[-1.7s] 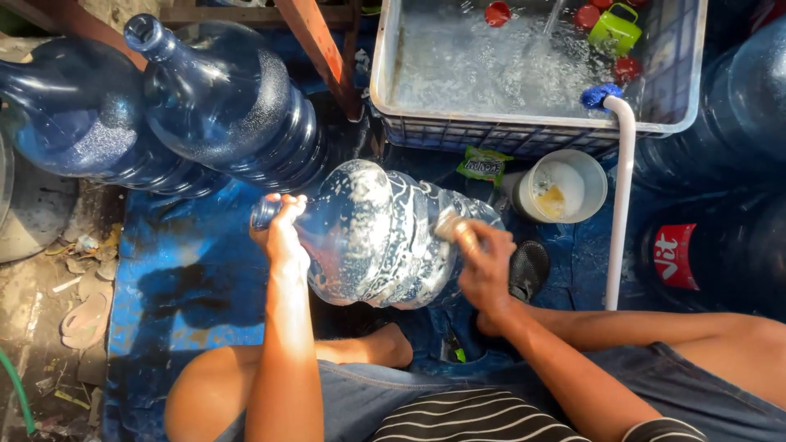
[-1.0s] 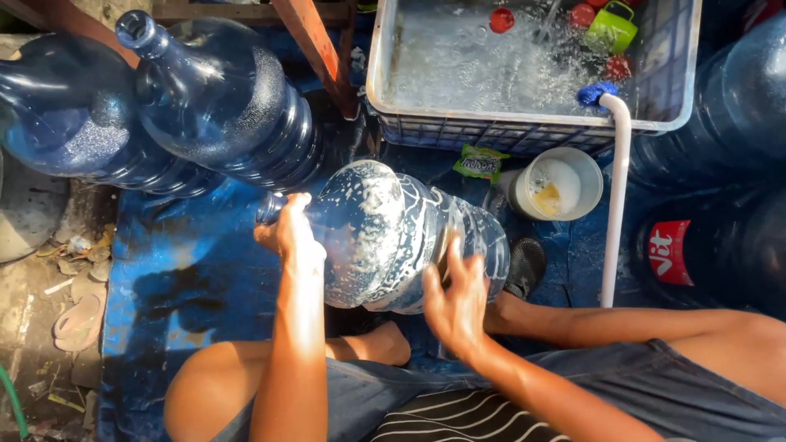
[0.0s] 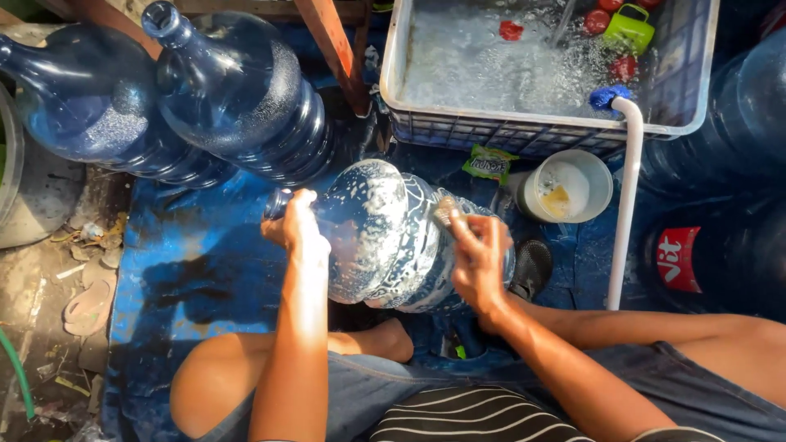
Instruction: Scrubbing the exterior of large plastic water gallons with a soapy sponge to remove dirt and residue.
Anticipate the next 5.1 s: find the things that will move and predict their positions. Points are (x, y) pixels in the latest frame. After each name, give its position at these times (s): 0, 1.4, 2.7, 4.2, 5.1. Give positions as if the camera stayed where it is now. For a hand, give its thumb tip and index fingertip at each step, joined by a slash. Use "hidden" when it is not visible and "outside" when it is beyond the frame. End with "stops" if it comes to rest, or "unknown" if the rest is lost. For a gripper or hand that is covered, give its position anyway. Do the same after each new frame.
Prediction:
large soapy blue water jug: (393, 238) (415, 240) (404, 239) (415, 254) (407, 242)
small tan sponge: (446, 212) (452, 179) (432, 253) (460, 199) (430, 262)
left hand: (314, 196)/(285, 197) (354, 194)/(331, 186) (328, 189)/(301, 188) (362, 206)/(342, 195) (337, 198)/(317, 185)
right hand: (460, 244)/(448, 219) (459, 204)/(460, 187) (454, 264)/(430, 241) (466, 218)/(471, 211) (451, 276)/(440, 253)

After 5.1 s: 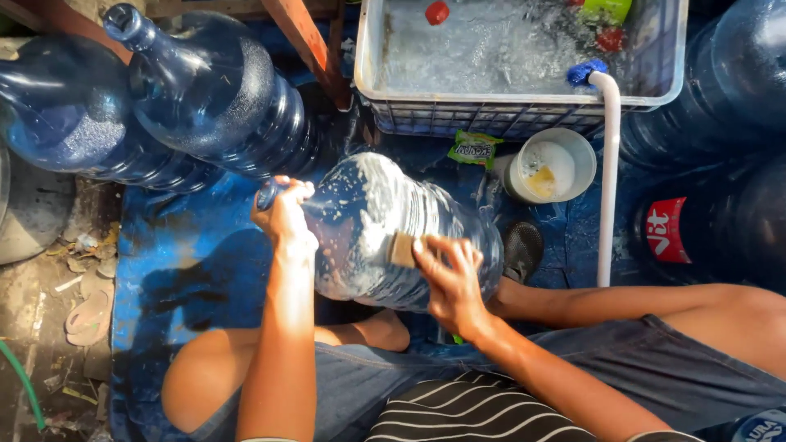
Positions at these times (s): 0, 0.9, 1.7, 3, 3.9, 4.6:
large soapy blue water jug: (386, 233) (386, 225) (387, 210) (383, 216) stops
small tan sponge: (407, 250) (431, 243) (542, 163) (438, 174) (456, 185) (439, 198)
left hand: (311, 195)/(289, 183) (299, 190)/(268, 192) (300, 191)/(273, 185) (303, 187)/(282, 185) (304, 172)/(282, 180) (292, 189)/(269, 186)
right hand: (429, 263)/(415, 241) (460, 258)/(430, 244) (541, 183)/(552, 180) (466, 196)/(453, 167) (479, 208)/(466, 178) (467, 218)/(449, 195)

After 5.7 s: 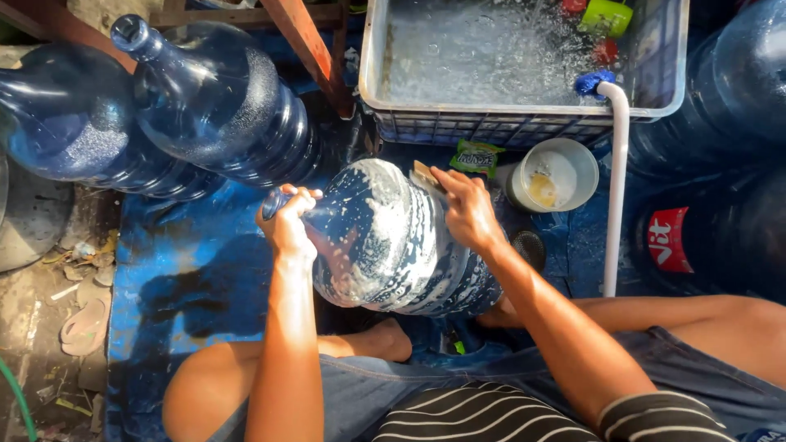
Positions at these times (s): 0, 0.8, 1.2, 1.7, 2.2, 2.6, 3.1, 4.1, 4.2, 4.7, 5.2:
small tan sponge: (425, 176) (445, 225) (451, 188) (447, 200) (465, 205) (463, 213) (420, 249) (465, 215) (443, 227) (441, 231) (443, 187)
left hand: (311, 203)/(295, 196) (314, 202)/(297, 194) (306, 204)/(279, 207) (294, 207)/(282, 209) (303, 202)/(283, 203) (294, 202)/(284, 207) (291, 204)/(286, 208) (310, 204)/(281, 201) (317, 205)/(289, 198) (325, 218)/(295, 201) (326, 219)/(298, 201)
right hand: (454, 201)/(434, 172) (462, 261)/(448, 228) (449, 208)/(453, 190) (440, 232)/(447, 208) (483, 235)/(472, 206) (484, 246)/(461, 220) (449, 264)/(442, 233) (489, 242)/(471, 210) (464, 258)/(449, 224) (431, 261)/(438, 232) (445, 224)/(447, 194)

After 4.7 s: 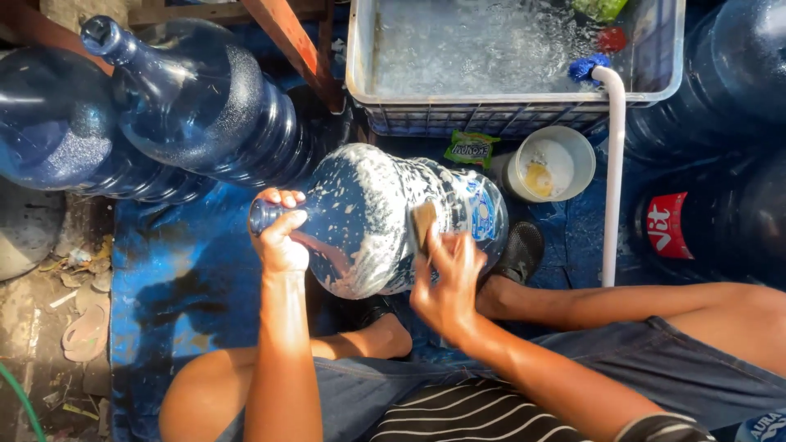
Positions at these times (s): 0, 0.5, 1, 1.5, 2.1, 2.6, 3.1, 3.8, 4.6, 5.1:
small tan sponge: (425, 223) (427, 177) (446, 201) (429, 195) (423, 219) (409, 217) (421, 170) (403, 208) (361, 243) (400, 190)
left hand: (307, 217)/(275, 202) (309, 217)/(278, 202) (311, 220)/(283, 200) (317, 218)/(292, 200) (298, 200)/(272, 188) (296, 202)/(269, 193) (298, 204)/(272, 198) (303, 206)/(279, 193) (323, 209)/(300, 191) (331, 213)/(307, 193)
right hand: (417, 254)/(422, 225) (431, 216)/(431, 185) (448, 224)/(447, 200) (427, 234)/(432, 200) (416, 249)/(421, 220) (391, 250)/(399, 221) (414, 202)/(421, 176) (413, 240)/(405, 213) (421, 268)/(366, 235) (438, 229)/(404, 193)

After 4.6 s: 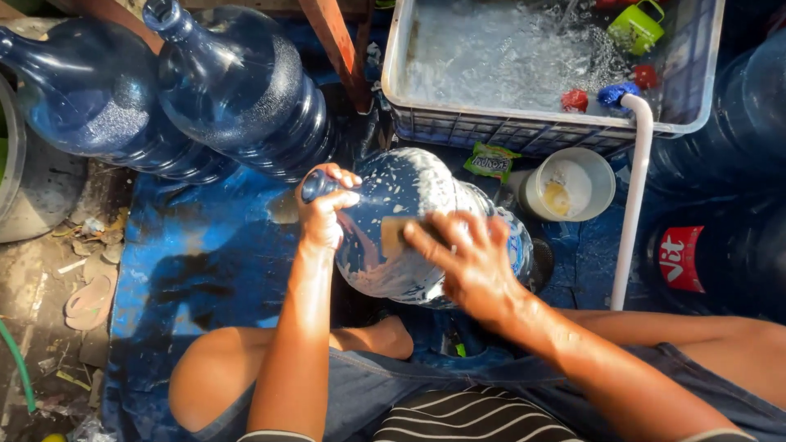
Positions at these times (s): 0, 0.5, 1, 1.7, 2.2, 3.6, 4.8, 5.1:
large soapy blue water jug: (410, 228) (413, 232) (417, 241) (416, 254) (417, 256) (410, 237) (414, 233) (413, 228)
small tan sponge: (397, 235) (441, 188) (454, 259) (415, 233) (450, 204) (461, 225) (435, 156) (463, 189)
left hand: (359, 198)/(338, 177) (367, 203)/(346, 180) (359, 214)/(342, 189) (379, 193)/(360, 169) (376, 189)/(357, 170) (354, 211)/(333, 187) (351, 213)/(329, 187) (347, 206)/(326, 185)
right hand: (452, 268)/(405, 227) (473, 231)/(446, 190) (472, 272)/(457, 247) (478, 248)/(422, 220) (480, 241)/(454, 202) (484, 254)/(464, 225) (463, 176)/(436, 158) (457, 214)/(457, 192)

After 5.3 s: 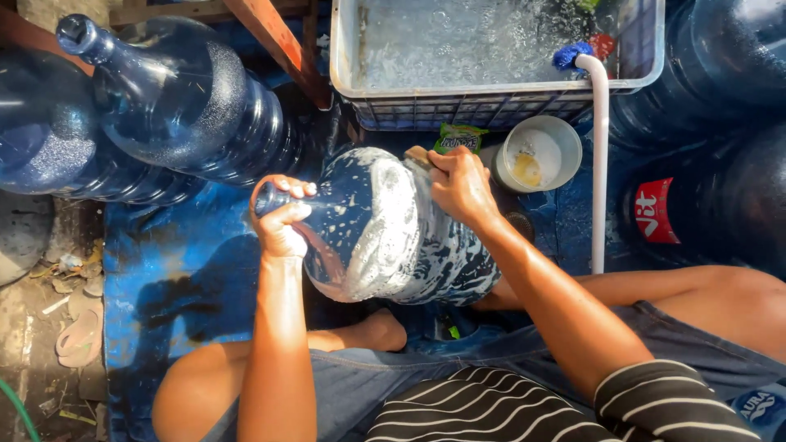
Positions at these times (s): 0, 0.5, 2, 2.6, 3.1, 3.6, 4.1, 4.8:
large soapy blue water jug: (386, 228) (391, 237) (375, 225) (385, 233) (379, 238) (377, 245) (373, 250) (375, 240)
small tan sponge: (419, 157) (452, 190) (445, 217) (404, 154) (418, 174) (419, 203) (456, 221) (428, 205)
left hand: (312, 214)/(287, 194) (313, 221)/(288, 201) (283, 183)/(258, 185) (316, 193)/(291, 189) (310, 203)/(283, 191) (309, 194)/(278, 180) (301, 197)/(273, 185) (319, 220)/(290, 195)
right hand: (428, 177)/(423, 160) (455, 200)/(463, 189) (454, 239)/(436, 228) (413, 166)/(418, 160) (433, 202)/(425, 176) (436, 230)/(424, 198) (463, 234)/(454, 202) (441, 232)/(432, 198)

